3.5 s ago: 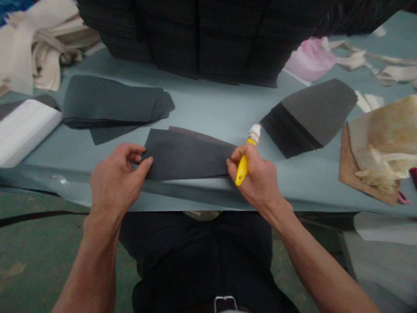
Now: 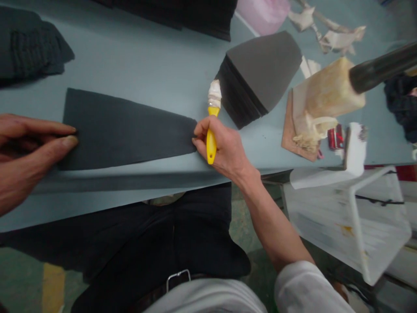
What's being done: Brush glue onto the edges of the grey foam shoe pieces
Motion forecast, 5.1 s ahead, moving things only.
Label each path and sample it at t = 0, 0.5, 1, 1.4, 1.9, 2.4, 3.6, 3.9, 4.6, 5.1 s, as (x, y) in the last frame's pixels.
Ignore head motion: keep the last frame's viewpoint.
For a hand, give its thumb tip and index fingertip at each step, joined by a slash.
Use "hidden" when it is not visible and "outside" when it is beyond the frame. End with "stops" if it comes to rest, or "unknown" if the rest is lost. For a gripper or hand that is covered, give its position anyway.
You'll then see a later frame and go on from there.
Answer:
yellow-handled glue brush: (213, 122) (213, 118) (216, 121) (216, 124) (213, 125) (237, 147) outside (386, 121) (363, 101) (357, 99)
dark tapered fabric piece: (127, 130) (127, 131) (134, 134) (140, 135) (135, 135) (135, 121) stops
right hand: (196, 142)/(196, 138) (197, 141)/(196, 135) (199, 142)/(199, 139) (199, 145)/(198, 143) (196, 147)/(195, 149) (215, 165)/(214, 172) outside/(416, 130) (412, 116)/(361, 102) (396, 78)/(342, 98) (382, 70)/(335, 99)

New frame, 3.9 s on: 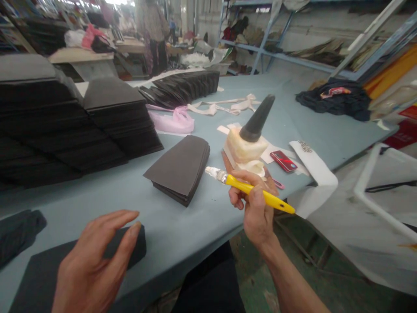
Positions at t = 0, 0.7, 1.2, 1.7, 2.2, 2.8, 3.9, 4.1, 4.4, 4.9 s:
yellow-handled glue brush: (248, 189) (231, 178) (223, 181) (225, 176) (225, 163) (223, 148) (228, 144) (228, 157) (227, 171) (222, 194)
left hand: (128, 236)/(137, 214) (183, 176)/(188, 174) (182, 176)/(188, 174) (182, 176)/(188, 174) (183, 175)/(188, 174) (182, 175)/(187, 174) stops
right hand: (252, 186)/(231, 178) (232, 164)/(222, 178) (218, 167)/(216, 182) (214, 168)/(210, 177) (217, 155)/(214, 165) (217, 140)/(215, 151) (224, 133)/(219, 145) (223, 147)/(218, 159) (221, 161)/(216, 173) (216, 182)/(212, 199)

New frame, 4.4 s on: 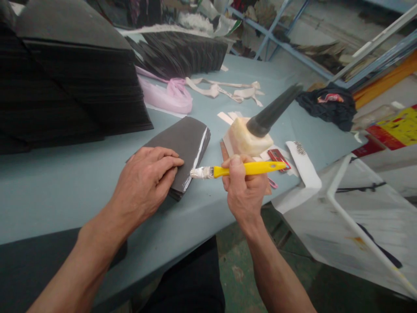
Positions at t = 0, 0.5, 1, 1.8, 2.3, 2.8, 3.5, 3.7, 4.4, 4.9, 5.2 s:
yellow-handled glue brush: (237, 170) (234, 200) (196, 132) (149, 136) (168, 128) (142, 108) (147, 144) (144, 146) (164, 136) (178, 122) (187, 113)
left hand: (178, 168)/(184, 164) (174, 167)/(184, 164) (190, 181)/(183, 165) (190, 185)/(188, 165) (192, 185)/(184, 165) (192, 183)/(185, 164) (194, 183)/(186, 163) (193, 183)/(186, 163) (192, 183)/(183, 164) (182, 179)/(181, 163) (183, 180)/(181, 164)
right hand: (231, 156)/(221, 169) (228, 184)/(218, 203) (187, 109)/(188, 134) (132, 125)/(142, 142) (153, 115)/(166, 129) (114, 92)/(146, 118) (131, 143)/(140, 151) (128, 147)/(133, 154) (150, 137)/(153, 143) (166, 122)/(169, 129) (176, 111)/(181, 120)

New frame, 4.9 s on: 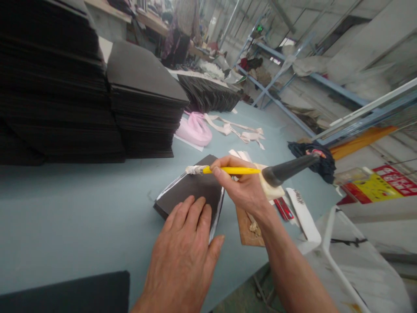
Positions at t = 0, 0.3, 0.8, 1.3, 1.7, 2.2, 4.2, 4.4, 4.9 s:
yellow-handled glue brush: (222, 170) (227, 160) (237, 151) (227, 171) (231, 164) (224, 173) (191, 243) (195, 252) (293, 243)
left hand: (217, 229)/(209, 206) (216, 230)/(210, 207) (216, 230)/(210, 207) (216, 230)/(209, 207) (216, 230)/(210, 207) (218, 230)/(209, 206) (214, 229)/(227, 214) (212, 227)/(222, 217) (209, 227)/(210, 210)
right hand: (211, 168)/(210, 173) (218, 157)/(218, 164) (227, 149)/(226, 153) (218, 168)/(217, 174) (223, 159)/(221, 165) (213, 169)/(213, 175) (169, 240)/(167, 253) (176, 248)/(176, 266) (287, 240)/(278, 242)

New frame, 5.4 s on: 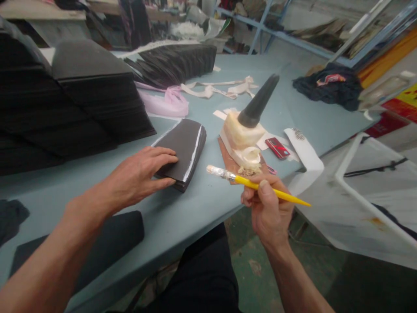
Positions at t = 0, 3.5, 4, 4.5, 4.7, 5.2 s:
yellow-handled glue brush: (255, 186) (116, 284) (102, 283) (99, 250) (70, 246) (121, 231)
grey foam shoe piece: (179, 149) hidden outside (11, 262) outside (57, 235)
right hand: (260, 180)/(249, 184) (82, 282)/(74, 308) (72, 283)/(72, 306) (69, 250)/(78, 266) (35, 247)/(55, 256) (97, 232)/(110, 235)

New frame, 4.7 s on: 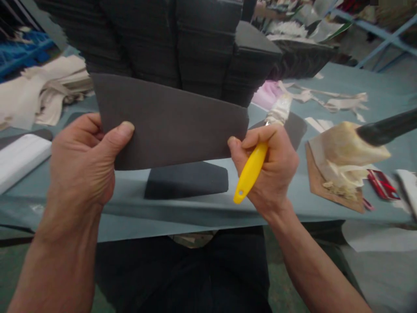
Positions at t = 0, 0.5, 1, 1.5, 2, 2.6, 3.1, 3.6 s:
yellow-handled glue brush: (263, 148) (249, 165) (239, 171) (242, 173) (243, 170) (241, 174) (240, 173) (236, 161)
grey foam shoe piece: (171, 123) (185, 149) (184, 160) (184, 162) (181, 156) (181, 160) (183, 164) (184, 152)
left hand: (143, 126)/(123, 115) (151, 147)/(139, 145) (157, 157)/(155, 158) (149, 159)/(152, 161) (134, 151)/(139, 154) (139, 156)/(142, 156) (148, 158)/(149, 159) (154, 148)/(152, 146)
right hand: (231, 139)/(242, 151) (227, 158)/(237, 165) (222, 167)/(229, 174) (225, 166)/(231, 176) (225, 160)/(232, 172) (223, 166)/(231, 176) (222, 167)/(229, 175) (219, 160)/(226, 163)

